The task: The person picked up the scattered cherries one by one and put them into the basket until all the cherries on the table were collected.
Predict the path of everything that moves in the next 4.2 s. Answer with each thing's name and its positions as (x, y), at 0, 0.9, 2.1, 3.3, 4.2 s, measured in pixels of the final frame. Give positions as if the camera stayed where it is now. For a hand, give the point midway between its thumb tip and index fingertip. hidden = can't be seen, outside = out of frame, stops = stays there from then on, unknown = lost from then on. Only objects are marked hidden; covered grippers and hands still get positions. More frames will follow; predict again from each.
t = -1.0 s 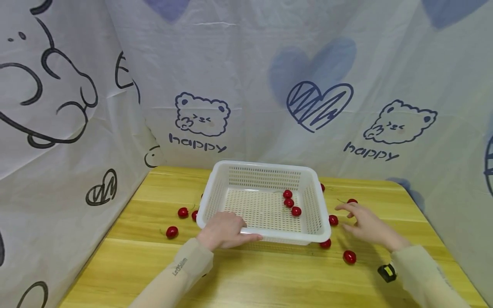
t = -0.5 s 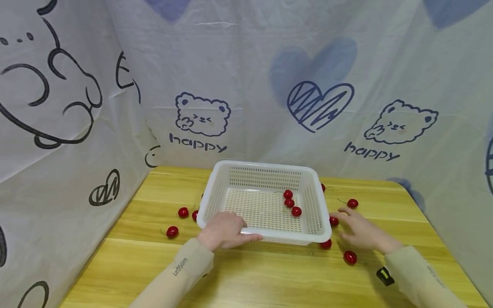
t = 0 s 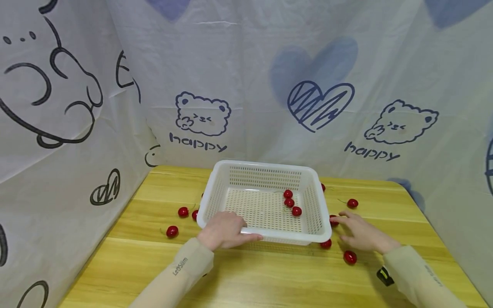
red cherry: (334, 221) (334, 222) (343, 224) (349, 227) (348, 209)
right hand: (328, 224) (328, 222) (331, 224) (337, 227) (336, 209)

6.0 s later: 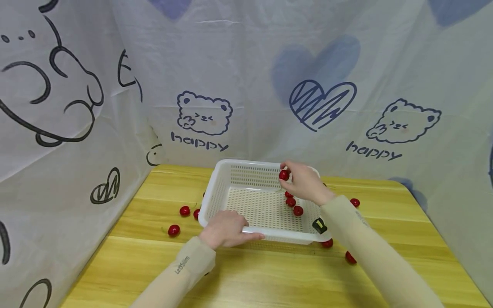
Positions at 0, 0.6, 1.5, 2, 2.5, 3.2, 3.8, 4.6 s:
red cherry: (284, 175) (280, 185) (274, 230) stops
left hand: (250, 233) (250, 233) (250, 233) (251, 232) (237, 209) (214, 198) (215, 200) (190, 213)
right hand: (276, 175) (275, 186) (279, 192) (281, 186) (290, 204) (290, 234) (297, 235) (301, 236)

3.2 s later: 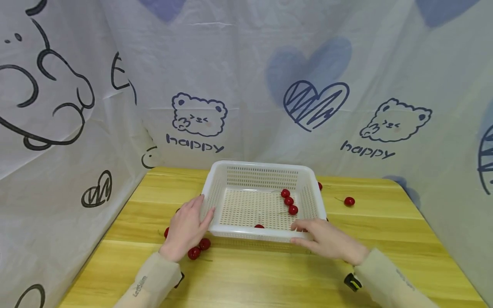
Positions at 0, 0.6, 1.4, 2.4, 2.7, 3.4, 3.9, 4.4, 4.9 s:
red cherry: (167, 233) (167, 233) hidden hidden hidden (177, 232) (177, 233) (177, 226) (178, 207)
left hand: (209, 200) (211, 201) (186, 215) (185, 223) (187, 222) (185, 230) (181, 234) (181, 227) (183, 205)
right hand: (286, 233) (292, 235) (296, 236) (296, 236) (295, 236) (293, 234) (293, 236) (291, 236) (289, 237)

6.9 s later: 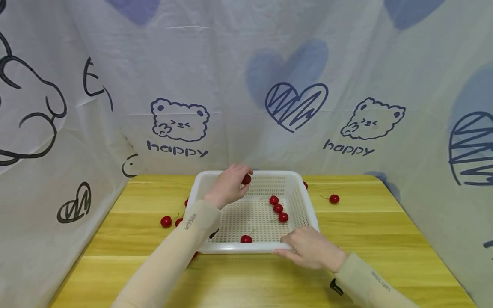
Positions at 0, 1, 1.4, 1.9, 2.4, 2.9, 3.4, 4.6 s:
white plastic basket: (250, 212) (249, 220) stops
red cherry: (246, 179) (253, 210) (254, 218) (247, 217) stops
left hand: (250, 178) (256, 206) (258, 210) (252, 199) (218, 178) (175, 189) (172, 217) (175, 219)
right hand: (278, 248) (279, 262) (280, 264) (280, 265) (275, 253) (275, 245) (275, 248) (299, 203)

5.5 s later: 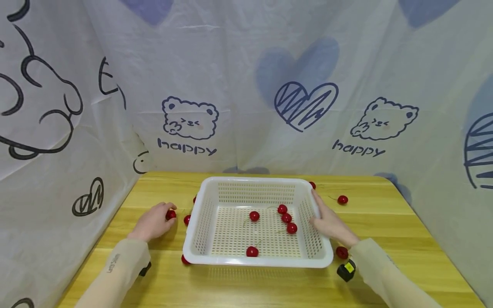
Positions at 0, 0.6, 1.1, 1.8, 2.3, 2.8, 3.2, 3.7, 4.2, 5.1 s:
red cherry: (170, 214) (176, 196) (196, 178) (234, 179) (245, 188) (245, 197) (246, 201) (246, 209) (254, 209) (254, 209)
left hand: (179, 210) (183, 193) (202, 177) (238, 178) (248, 186) (247, 193) (247, 197) (249, 195) (246, 187) (203, 180)

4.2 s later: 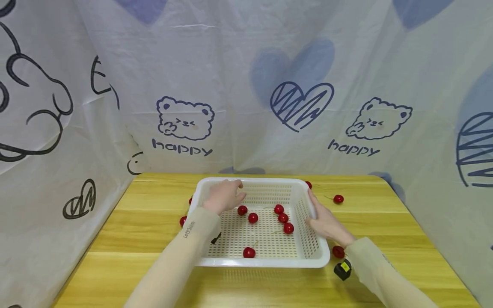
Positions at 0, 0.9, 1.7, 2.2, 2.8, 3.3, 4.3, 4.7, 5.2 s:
white plastic basket: (253, 222) (262, 222) stops
red cherry: (183, 222) (183, 222) (183, 222) (183, 222) (185, 221) (185, 222) (184, 224) (182, 218) (181, 207)
left hand: (243, 188) (199, 181) (195, 213) (196, 221) (192, 225) (193, 223) (190, 224) (188, 218) (187, 205)
right hand: (303, 201) (309, 200) stops

